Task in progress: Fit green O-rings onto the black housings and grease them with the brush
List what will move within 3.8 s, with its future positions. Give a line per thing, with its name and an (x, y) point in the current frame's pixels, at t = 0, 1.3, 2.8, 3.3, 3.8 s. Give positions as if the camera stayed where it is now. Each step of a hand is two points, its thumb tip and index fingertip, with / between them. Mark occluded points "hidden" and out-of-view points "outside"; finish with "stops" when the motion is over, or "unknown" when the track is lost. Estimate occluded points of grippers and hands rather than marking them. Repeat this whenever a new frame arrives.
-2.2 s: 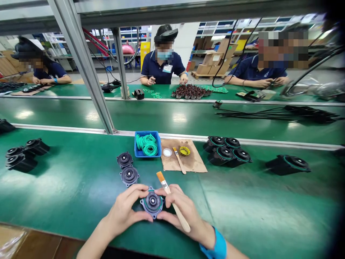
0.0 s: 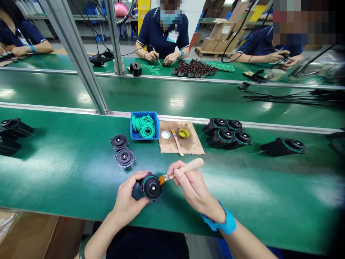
wooden-handled brush with orange bristles: (182, 170) (211, 232) (212, 231) (183, 199) (219, 175)
black plastic housing: (149, 188) (150, 190) (151, 192) (152, 195) (148, 188)
green O-ring: (151, 187) (153, 192) (155, 192) (157, 197) (148, 186)
left hand: (150, 193)/(148, 176) (148, 197)/(148, 180) (151, 203)/(147, 182) (147, 199)/(151, 187) (151, 199)/(143, 178)
right hand: (176, 170)/(172, 183) (191, 230)/(172, 230) (200, 230)/(182, 230) (173, 199)/(170, 210) (216, 172)/(200, 173)

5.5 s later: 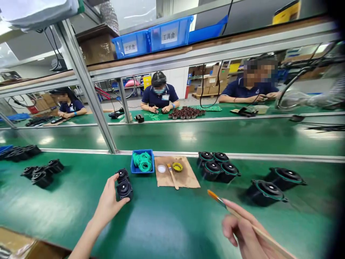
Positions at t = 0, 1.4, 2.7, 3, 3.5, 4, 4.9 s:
wooden-handled brush with orange bristles: (248, 225) (153, 155) (161, 198) (160, 195) (158, 193) (165, 208) (168, 224)
black plastic housing: (125, 190) (146, 210) (148, 210) stops
left hand: (126, 193)/(119, 173) (130, 183)/(132, 178) (142, 206)/(145, 202) (142, 207)/(149, 202) (145, 199)/(147, 204) (147, 226)/(147, 212) (141, 225)/(148, 225)
right hand: (239, 219)/(221, 202) (147, 154)/(148, 155) (153, 204)/(155, 203) (152, 201)/(154, 202) (149, 199)/(152, 200) (154, 224)/(156, 214) (159, 223)/(154, 222)

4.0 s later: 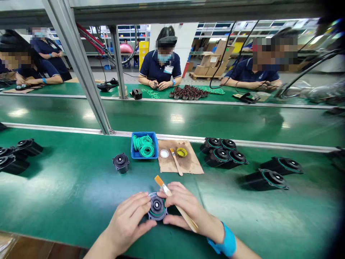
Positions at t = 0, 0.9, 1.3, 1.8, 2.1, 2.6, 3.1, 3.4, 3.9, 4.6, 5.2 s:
wooden-handled brush with orange bristles: (176, 203) (185, 225) (177, 151) (189, 144) (192, 144) (196, 149) (200, 149) (211, 181) (198, 210) (199, 230) (192, 230)
green O-ring: (157, 206) (156, 206) (156, 205) (156, 205) (156, 204) (157, 199) stops
left hand: (154, 221)/(153, 207) (147, 220)/(155, 221) (156, 216)/(147, 189) (157, 215)/(149, 191) (156, 215)/(149, 190) (157, 211)/(149, 187) (154, 211)/(150, 188) (154, 210)/(148, 187) (156, 210)/(150, 191) stops
right hand: (164, 222)/(165, 209) (171, 222)/(167, 223) (175, 147)/(171, 157) (186, 141)/(185, 151) (188, 142)/(185, 150) (193, 150)/(191, 157) (197, 146)/(192, 150) (211, 174)/(197, 175) (188, 204)/(181, 204) (188, 219)/(181, 223) (181, 229)/(172, 223)

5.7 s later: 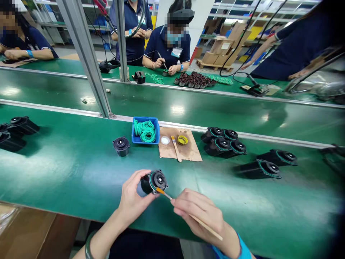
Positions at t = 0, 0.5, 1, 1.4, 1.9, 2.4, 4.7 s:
wooden-handled brush with orange bristles: (189, 214) (193, 209) (184, 193) (185, 172) (244, 187) outside (155, 123)
black plastic housing: (154, 183) (157, 187) (157, 187) (160, 189) (176, 186) (235, 179) hidden
green O-ring: (157, 181) (161, 186) (162, 187) (163, 190) (177, 186) (238, 179) hidden
left hand: (156, 191)/(151, 173) (156, 191)/(155, 176) (153, 192)/(158, 181) (152, 193)/(158, 183) (168, 192)/(166, 175) (217, 184)/(224, 166) (145, 170)/(142, 154)
right hand: (179, 206)/(171, 207) (179, 207)/(174, 206) (173, 192)/(172, 199) (177, 168)/(179, 180) (250, 181)/(232, 186) outside (148, 123)/(151, 127)

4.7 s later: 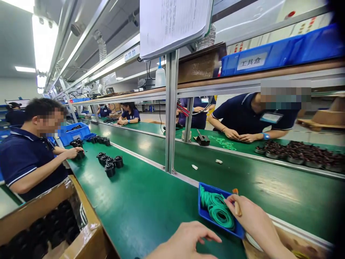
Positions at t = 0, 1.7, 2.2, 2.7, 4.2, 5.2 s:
wooden-handled brush with orange bristles: (237, 202) hidden outside outside outside outside
left hand: outside/(220, 242) outside outside outside outside outside

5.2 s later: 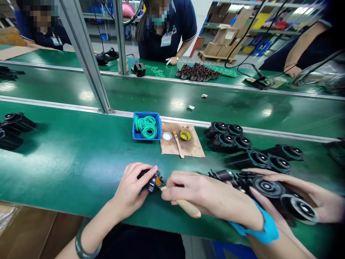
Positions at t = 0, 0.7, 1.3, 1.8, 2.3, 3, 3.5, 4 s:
wooden-handled brush with orange bristles: (178, 198) (182, 225) (203, 232) hidden hidden outside (250, 179) (122, 166)
black plastic housing: (150, 180) (151, 181) (152, 185) (158, 185) (229, 137) (263, 147) (263, 147) hidden
green O-ring: (155, 180) (156, 182) (157, 184) (162, 186) (235, 135) (270, 144) (270, 144) hidden
bunch of black round parts: (259, 193) (259, 193) (259, 193) (259, 193) (259, 193) (259, 193) (235, 192) (103, 188)
left hand: (144, 182)/(159, 167) (150, 188)/(150, 170) (158, 199)/(150, 170) (156, 194)/(155, 175) (235, 147)/(230, 121) (261, 166)/(261, 137) (222, 218)/(241, 202) (96, 203)/(114, 192)
right hand: (173, 194)/(163, 204) (172, 220)/(161, 212) (198, 232)/(178, 227) unknown

